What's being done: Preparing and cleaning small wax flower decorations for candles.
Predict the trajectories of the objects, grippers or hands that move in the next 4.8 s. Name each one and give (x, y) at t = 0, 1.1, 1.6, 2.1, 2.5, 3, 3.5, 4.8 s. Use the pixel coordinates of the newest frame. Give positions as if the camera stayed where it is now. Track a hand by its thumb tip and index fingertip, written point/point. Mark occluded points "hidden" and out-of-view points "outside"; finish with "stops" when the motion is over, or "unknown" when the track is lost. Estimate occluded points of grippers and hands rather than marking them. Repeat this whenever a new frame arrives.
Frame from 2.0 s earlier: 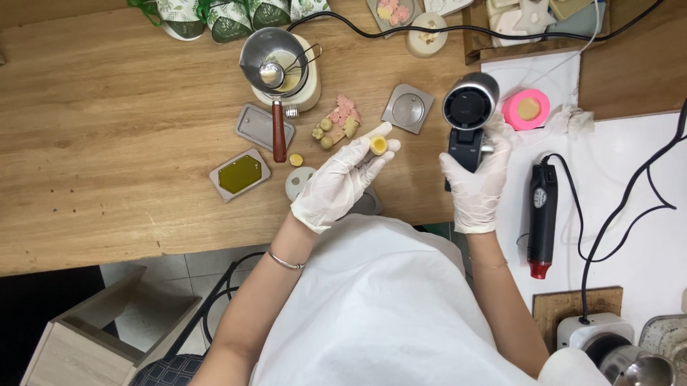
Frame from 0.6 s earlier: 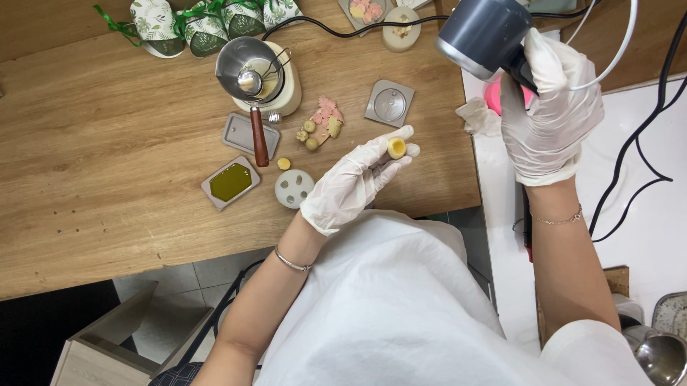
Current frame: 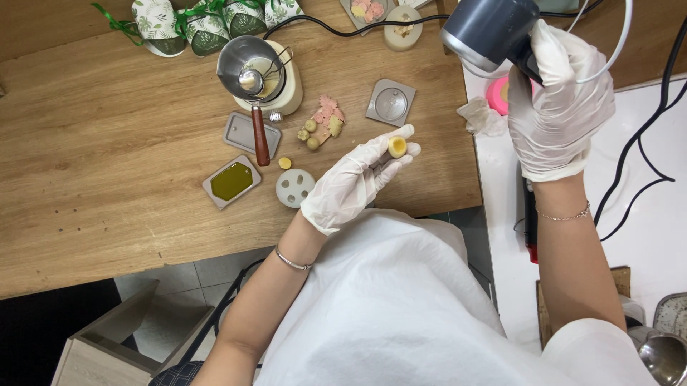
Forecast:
dark gray handheld fan: (500, 38) (566, 76) (540, 72) (542, 65) (535, 63) (533, 56) (527, 51) (520, 40)
small yellow wax-filled mold: (397, 146) (373, 118) (381, 114) (389, 113) (396, 112) (395, 114) (395, 115) (403, 117)
left hand: (380, 138)/(406, 130) (354, 115)/(380, 104) (363, 109)/(387, 99) (371, 107)/(396, 96) (377, 105)/(402, 96) (378, 108)/(403, 99) (377, 108)/(402, 100) (384, 109)/(408, 101)
right hand: (527, 76)/(533, 41) (560, 91)/(572, 56) (551, 102)/(563, 60) (555, 86)/(552, 50) (552, 87)/(549, 47) (555, 83)/(551, 47) (552, 81)/(552, 36) (553, 74)/(552, 29)

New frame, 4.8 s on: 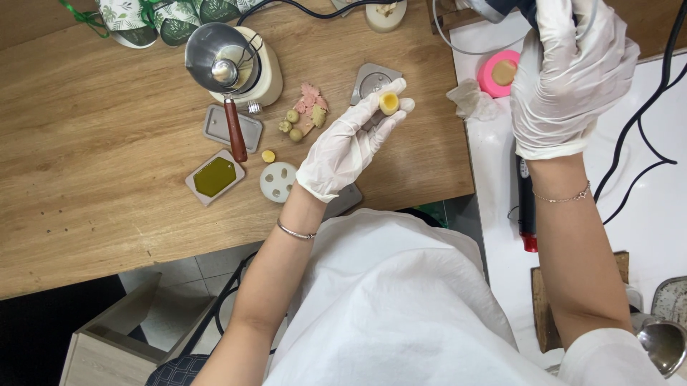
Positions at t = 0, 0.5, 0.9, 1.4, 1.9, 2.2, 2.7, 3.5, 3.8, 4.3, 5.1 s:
dark gray handheld fan: (513, 9) (516, 8) (517, 7) (519, 8) (516, 9) (518, 10) (517, 10) (511, 10) (520, 9) (536, 9) (538, 8)

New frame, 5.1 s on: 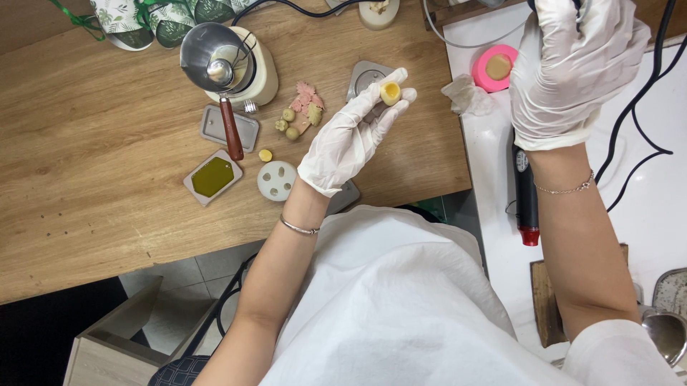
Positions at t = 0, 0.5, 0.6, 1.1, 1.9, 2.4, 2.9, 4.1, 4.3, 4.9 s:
dark gray handheld fan: (531, 5) (506, 20) (500, 47) (468, 161) (480, 166) (489, 142) (495, 121) (481, 97) stops
small yellow wax-filled mold: (391, 92) (389, 95) (386, 94) (383, 91) (367, 93) (367, 91) (377, 92) (383, 95) stops
left hand: (370, 86)/(397, 74) (366, 87)/(395, 75) (364, 88)/(393, 75) (357, 90)/(386, 76) (345, 90)/(373, 77) (346, 87)/(375, 72) (357, 86)/(384, 72) (364, 89)/(391, 78) stops
right hand: (552, 34)/outside (527, 70)/(543, 10) (506, 89)/(534, 33) (468, 186)/(454, 176) (476, 193)/(480, 162) (462, 178)/(480, 133) (474, 163)/(497, 120) (467, 147)/(491, 95) (465, 147)/(491, 99) (469, 150)/(492, 101)

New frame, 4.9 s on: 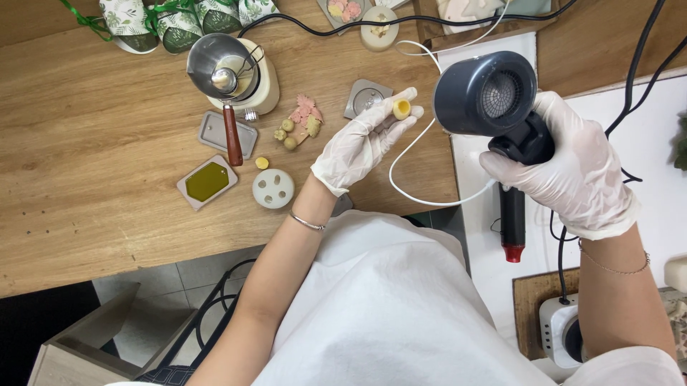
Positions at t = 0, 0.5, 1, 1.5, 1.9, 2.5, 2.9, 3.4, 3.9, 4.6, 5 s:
dark gray handheld fan: (497, 110) (508, 106) (511, 104) (507, 107) (506, 107) (499, 110) (496, 111) (495, 112) (491, 111) (513, 106) (531, 112)
small yellow wax-filled mold: (401, 108) (400, 108) (396, 105) (398, 104) (397, 104) (396, 104) (396, 104) (397, 104) (396, 104) (409, 106) (423, 104)
left hand: (385, 101)/(407, 94) (382, 99)/(406, 93) (379, 96)/(403, 90) (379, 96)/(404, 89) (379, 96)/(403, 89) (375, 94)/(402, 90) (377, 95)/(400, 91) (379, 95)/(403, 89) (379, 95)/(402, 88) (393, 99)/(413, 87) (408, 101)/(428, 86)
right hand: (485, 160)/(507, 116) (492, 156)/(513, 117) (496, 156)/(516, 114) (490, 158)/(514, 120) (489, 159)/(512, 118) (482, 161)/(504, 116) (481, 161)/(500, 113) (479, 161)/(499, 113) (479, 162)/(497, 114) (505, 154)/(516, 111) (521, 158)/(528, 118)

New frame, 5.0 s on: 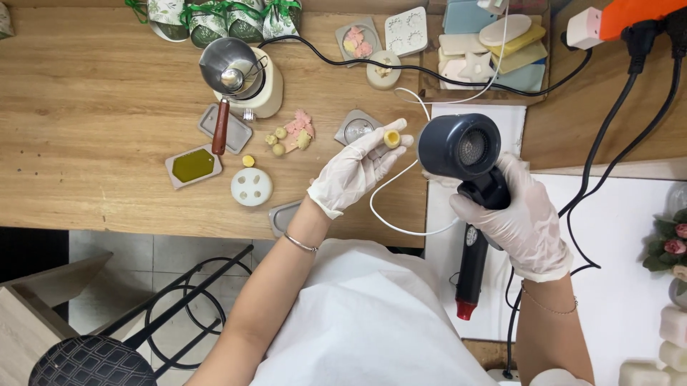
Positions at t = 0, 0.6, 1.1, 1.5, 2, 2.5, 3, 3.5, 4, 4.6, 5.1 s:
dark gray handheld fan: (468, 163) (468, 166) (460, 164) (456, 163) (448, 170) (453, 167) (460, 163) (454, 162) (450, 162) stops
small yellow wax-filled mold: (392, 138) (400, 152) (396, 152) (395, 150) (390, 143) (392, 142) (393, 144) (391, 141) (389, 139) (390, 142) (393, 145)
left hand: (378, 132)/(400, 124) (385, 143)/(406, 135) (384, 145)/(402, 137) (382, 144)/(399, 134) (374, 138)/(392, 130) (374, 138)/(394, 132) (377, 136)/(397, 129) (374, 135)/(390, 131) (374, 134)/(393, 126) (372, 136)/(388, 133) (379, 140)/(391, 132)
right hand: (452, 199)/(467, 168) (454, 203)/(462, 167) (450, 202)/(462, 171) (446, 200)/(459, 171) (439, 204)/(448, 177) (440, 196)/(448, 174) (445, 191)/(453, 169) (439, 188)/(443, 166) (436, 188)/(443, 169) stops

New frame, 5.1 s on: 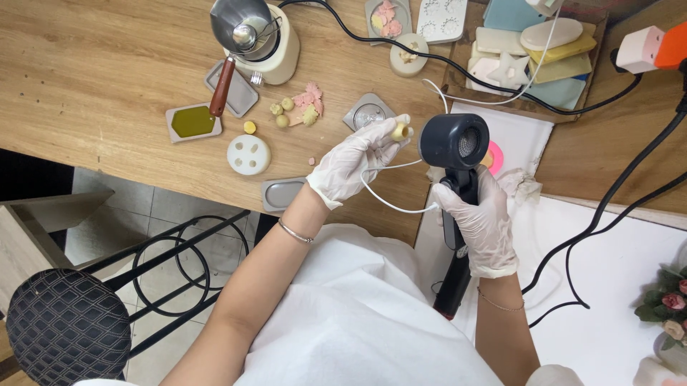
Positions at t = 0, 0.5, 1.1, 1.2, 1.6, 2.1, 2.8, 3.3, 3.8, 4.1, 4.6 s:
dark gray handheld fan: (456, 162) (452, 168) (451, 167) (450, 166) (455, 164) (450, 168) (440, 173) (446, 176) (442, 178) (440, 176) (434, 176)
right hand: (434, 187)/(447, 170) (429, 192)/(437, 171) (429, 189)/(435, 170) (428, 189)/(435, 170) (432, 188)/(439, 170) (430, 191)/(434, 175) (419, 190)/(430, 173) (422, 188)/(431, 170) (420, 193)/(431, 171) (418, 191)/(431, 168) (414, 190)/(427, 168)

